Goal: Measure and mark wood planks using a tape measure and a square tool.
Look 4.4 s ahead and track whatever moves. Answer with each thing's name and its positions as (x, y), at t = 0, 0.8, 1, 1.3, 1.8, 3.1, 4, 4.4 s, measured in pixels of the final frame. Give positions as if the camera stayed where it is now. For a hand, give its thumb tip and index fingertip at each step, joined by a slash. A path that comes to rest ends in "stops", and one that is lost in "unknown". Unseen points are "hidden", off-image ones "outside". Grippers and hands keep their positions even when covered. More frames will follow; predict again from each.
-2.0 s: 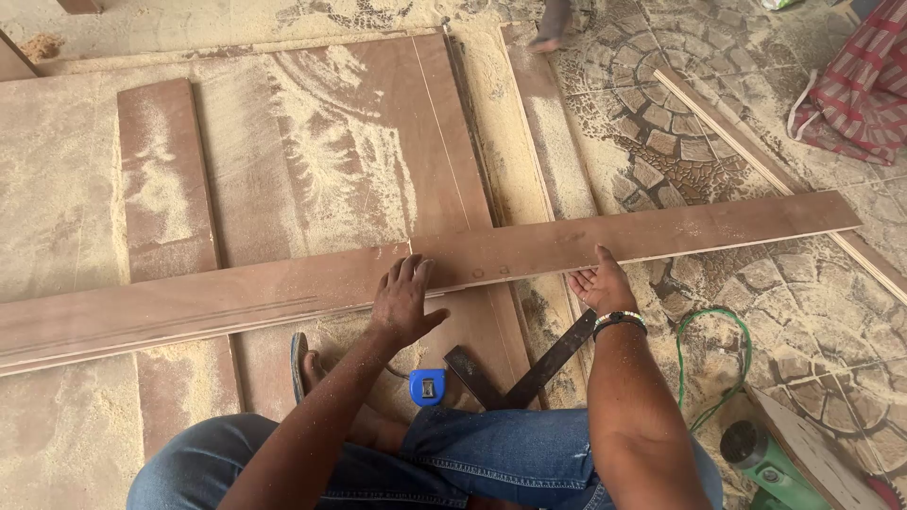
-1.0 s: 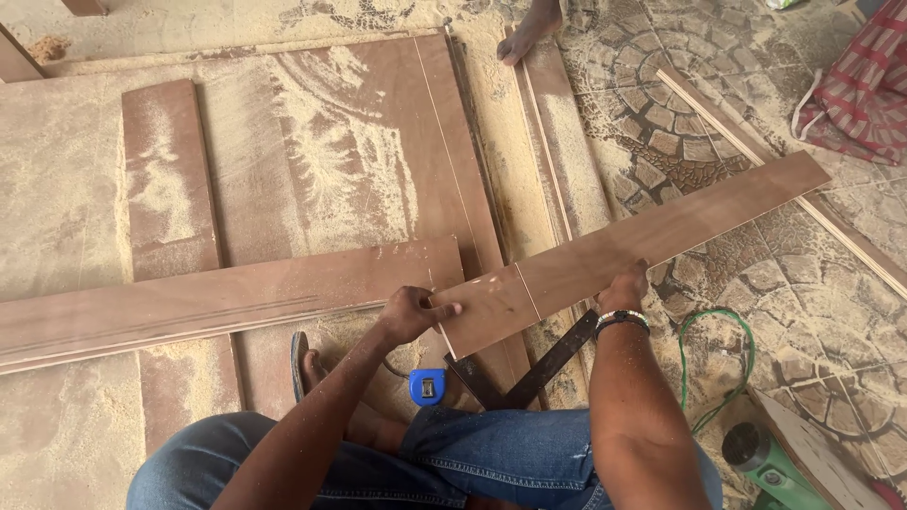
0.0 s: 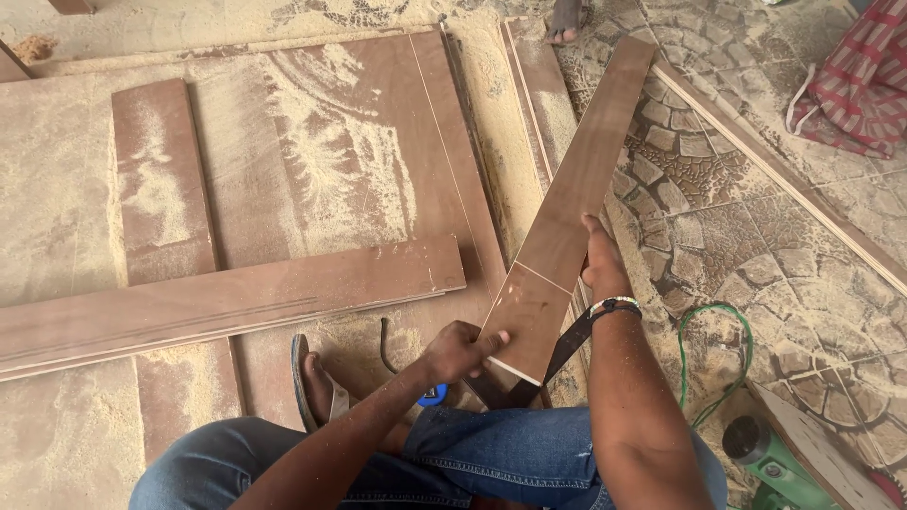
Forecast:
short plywood plank with a scored line: (584, 191) (585, 149) (644, 152) (656, 167) (642, 183) stops
long plywood plank: (198, 303) (198, 303) (198, 303) (198, 303) (173, 307) (206, 310) (84, 362) (100, 368)
left hand: (507, 335)/(481, 367) (469, 292)/(443, 282) (470, 301)/(449, 289) (468, 304)/(449, 291) (434, 298)/(417, 296) (336, 338)/(328, 253) (356, 326)/(350, 265) (378, 328)/(362, 266)
right hand: (586, 212)/(577, 220) (566, 234)/(561, 245) (652, 248)/(652, 271) (645, 233)/(641, 240) (472, 257)/(474, 267) (529, 271)/(526, 270) (427, 316)/(418, 257) (433, 325)/(420, 252)

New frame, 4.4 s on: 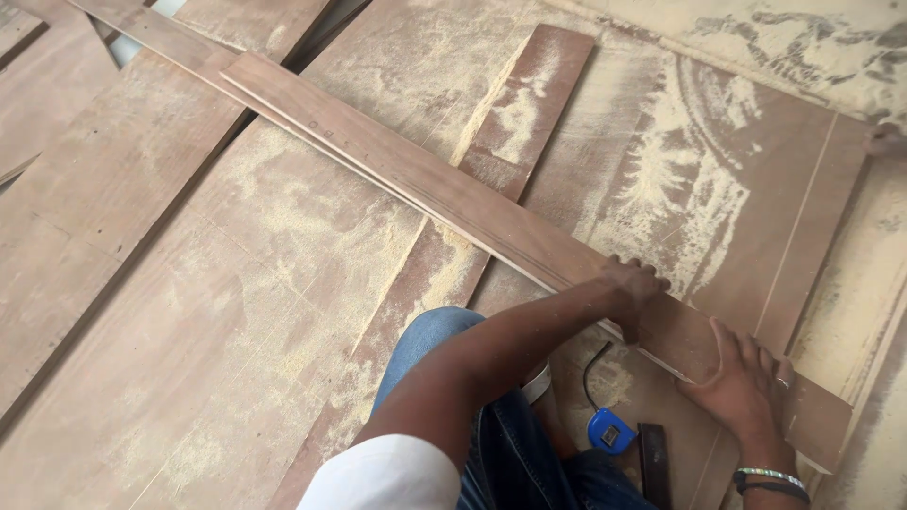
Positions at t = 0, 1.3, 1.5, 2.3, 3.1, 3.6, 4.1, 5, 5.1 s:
long plywood plank: (496, 220) outside outside (851, 431) (593, 245) (650, 221) (734, 274) (882, 379) (831, 422)
blue tape measure: (609, 432) (609, 432) (609, 432) (609, 432) (609, 432) (609, 432) (609, 432) (680, 383) (688, 378)
left hand: (635, 345)/(659, 284) outside unknown
right hand: (673, 382)/(720, 315) (755, 311)/(858, 267) (802, 304)/outside outside (757, 331)/(759, 328) (720, 367)/(695, 383) (829, 446)/(841, 446) (633, 384)/(630, 367) (635, 382)/(635, 363)

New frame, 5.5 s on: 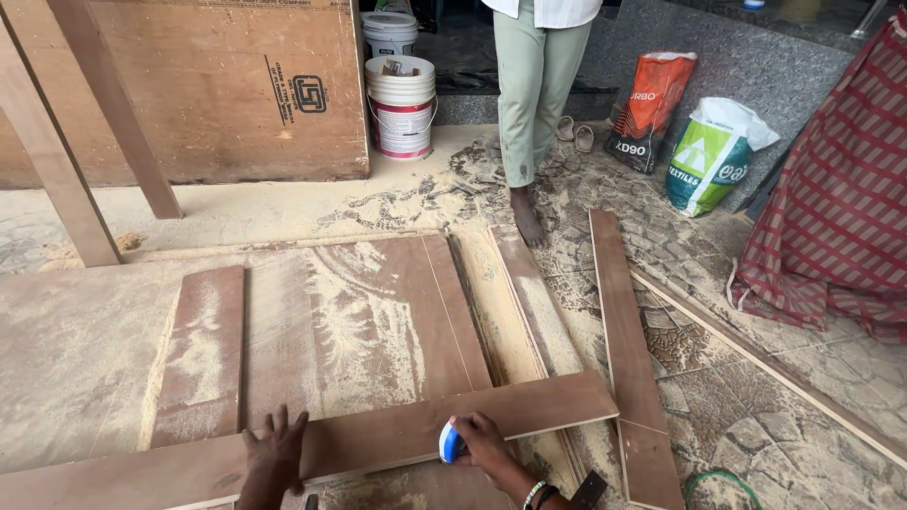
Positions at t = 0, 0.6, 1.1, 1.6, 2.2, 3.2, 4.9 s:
blue tape measure: (451, 441) (438, 443) (446, 471) (593, 420) (536, 425) (555, 412) (541, 418)
left hand: (298, 495)/(303, 410) (432, 452)/(425, 444) (437, 460)/(435, 459) (272, 401)/(276, 407) (369, 399)/(372, 411) (286, 403)/(296, 408) unknown
right hand: (449, 423)/(450, 431) (440, 436)/(440, 435) (434, 458)/(444, 464) (578, 416)/(580, 412) (521, 421)/(528, 424) (540, 411)/(547, 414) (516, 419)/(522, 415)

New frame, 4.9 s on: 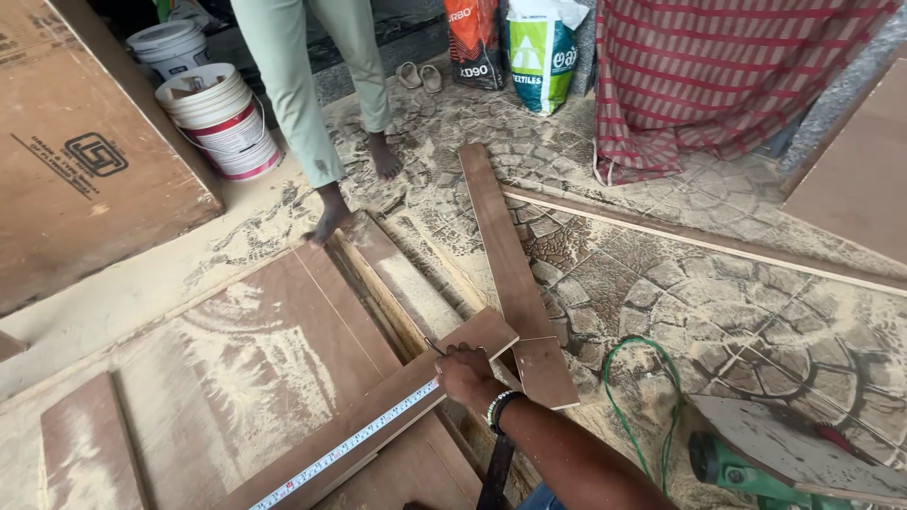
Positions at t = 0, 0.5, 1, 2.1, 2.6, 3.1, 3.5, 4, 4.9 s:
blue tape measure: (446, 377) (453, 372) (455, 366) (467, 371) (430, 379) (435, 377) (460, 373) (470, 368) (489, 352)
right hand: (440, 381)/(446, 373) (447, 374)/(452, 369) (444, 373)/(449, 367) (458, 374)/(464, 370) (423, 381)/(428, 377) (426, 383)/(431, 378) (456, 373)/(462, 363) (469, 368)/(476, 364) (484, 354)/(493, 348)

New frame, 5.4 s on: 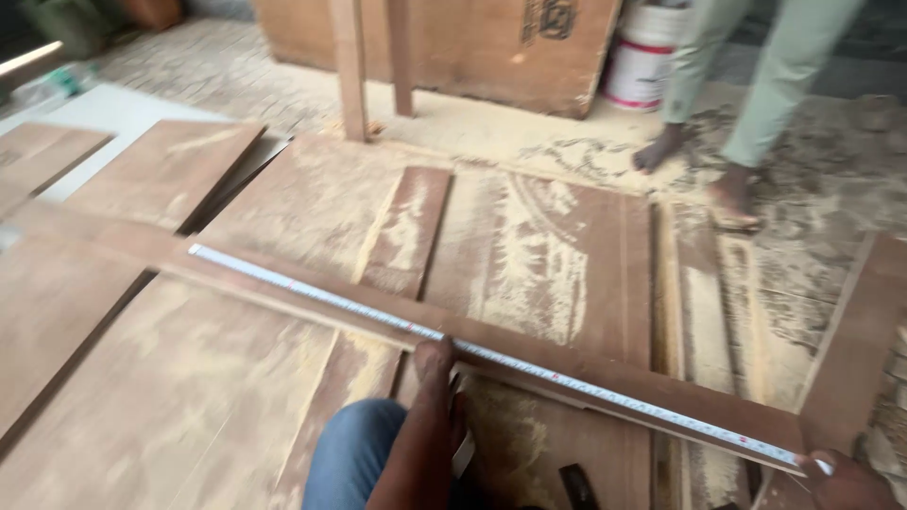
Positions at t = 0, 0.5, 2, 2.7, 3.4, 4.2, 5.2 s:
blue tape measure: (822, 466) hidden (754, 444) (748, 447) (742, 440) (750, 462) (687, 451)
left hand: (449, 333)/(439, 346) (452, 329)/(447, 343) (542, 410)/(561, 341) (543, 396)/(563, 344) (624, 468)/(639, 403) (657, 437)/(674, 457) (654, 437)/(667, 458)
right hand: (803, 442)/(810, 445) (775, 412)/(788, 417) (735, 445)/(749, 448) (731, 450)/(747, 452) (726, 444)/(742, 441) (730, 458)/(745, 461) (664, 444)/(680, 434)

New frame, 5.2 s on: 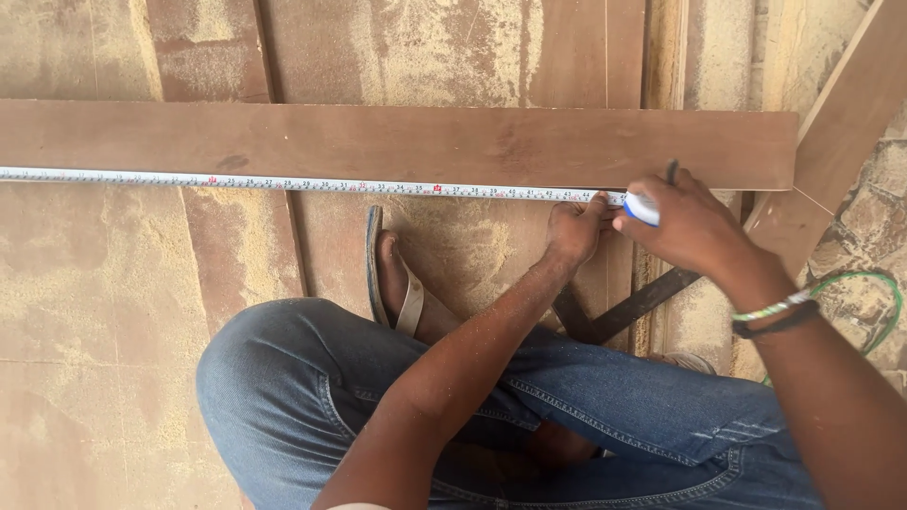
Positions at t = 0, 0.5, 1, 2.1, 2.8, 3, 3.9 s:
blue tape measure: (642, 208) (660, 190) (664, 172) (673, 132) (682, 128) stops
left hand: (601, 193)/(616, 211) (604, 178)/(618, 191) (604, 172)/(620, 185) (620, 179)/(624, 186) (631, 178)/(625, 177) stops

